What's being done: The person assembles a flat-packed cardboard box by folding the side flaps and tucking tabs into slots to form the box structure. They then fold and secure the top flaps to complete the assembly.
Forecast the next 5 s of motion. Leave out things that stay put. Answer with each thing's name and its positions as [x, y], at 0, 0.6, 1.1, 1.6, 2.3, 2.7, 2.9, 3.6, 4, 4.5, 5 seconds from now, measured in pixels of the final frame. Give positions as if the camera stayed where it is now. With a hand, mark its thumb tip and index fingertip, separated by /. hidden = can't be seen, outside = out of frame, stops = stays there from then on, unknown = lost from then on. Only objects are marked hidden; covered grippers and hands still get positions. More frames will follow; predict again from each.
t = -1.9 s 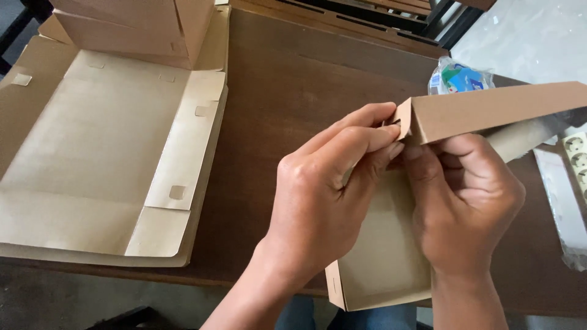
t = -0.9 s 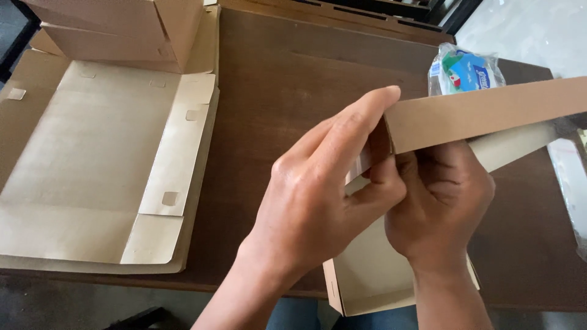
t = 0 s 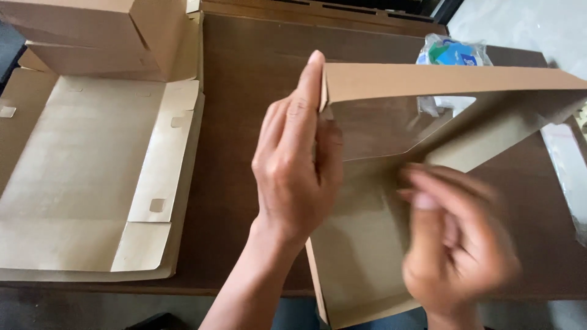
brown cardboard box with windowed lid: [390, 165] [393, 178] [393, 178] [389, 173] [398, 175] [472, 180] [483, 181] [503, 181] [493, 178] [483, 177] [485, 177]
left hand: [313, 118]/[314, 67] [324, 90]/[309, 50] [300, 90]/[303, 61] [298, 78]/[293, 85] [576, 215]/[550, 192] [583, 158]/[568, 142] [543, 157]/[539, 152] [527, 151]/[523, 151] [530, 150]/[524, 156] [521, 152]/[510, 154] [526, 153]/[518, 152]
right hand: [429, 191]/[418, 177] [512, 155]/[546, 142] [513, 156]/[528, 150] [505, 159]/[533, 141] [519, 160]/[540, 141] [540, 160]/[559, 143] [551, 164]/[565, 145] outside/[575, 151] [569, 164]/[569, 156] [563, 162]/[562, 152] [582, 155]/[558, 139]

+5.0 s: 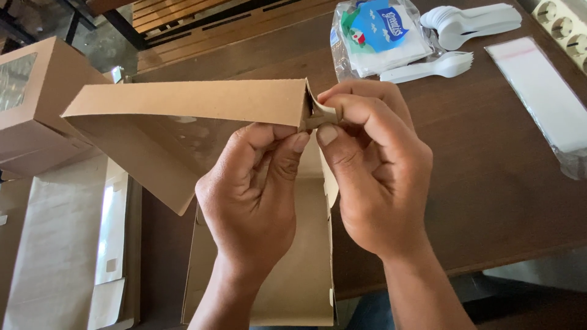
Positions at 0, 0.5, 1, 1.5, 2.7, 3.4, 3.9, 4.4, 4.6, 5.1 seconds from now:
brown cardboard box with windowed lid: [243, 183] [241, 182] [241, 181] [244, 174] [259, 161] [254, 167] [228, 192] [235, 206] [232, 207] [228, 207]
left hand: [299, 138]/[294, 139] [302, 140]/[294, 142] [308, 144]/[297, 143] [305, 142]/[305, 133] [292, 156]/[311, 167] [215, 212]/[194, 180] [136, 172]/[72, 131] [161, 236]/[117, 195] [153, 231]/[110, 195] [143, 229]/[98, 191]
right hand: [328, 128]/[320, 114] [331, 126]/[325, 116] [324, 129]/[322, 120] [329, 145]/[337, 130] [320, 164]/[362, 111] [347, 131]/[361, 82] [334, 92]/[324, 46] [324, 67]/[325, 73] [317, 67]/[324, 75] [327, 85]/[341, 94]

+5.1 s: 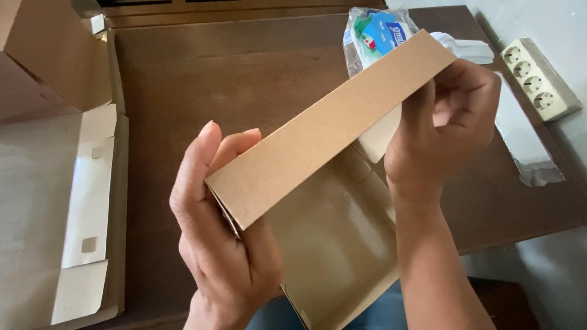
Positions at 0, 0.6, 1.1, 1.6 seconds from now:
left hand: [238, 186]/[205, 135] [245, 195]/[218, 146] [248, 197]/[222, 147] [248, 201]/[224, 150]
right hand: [421, 70]/[437, 79] [423, 65]/[426, 83] [426, 63]/[430, 106] [417, 64]/[423, 99]

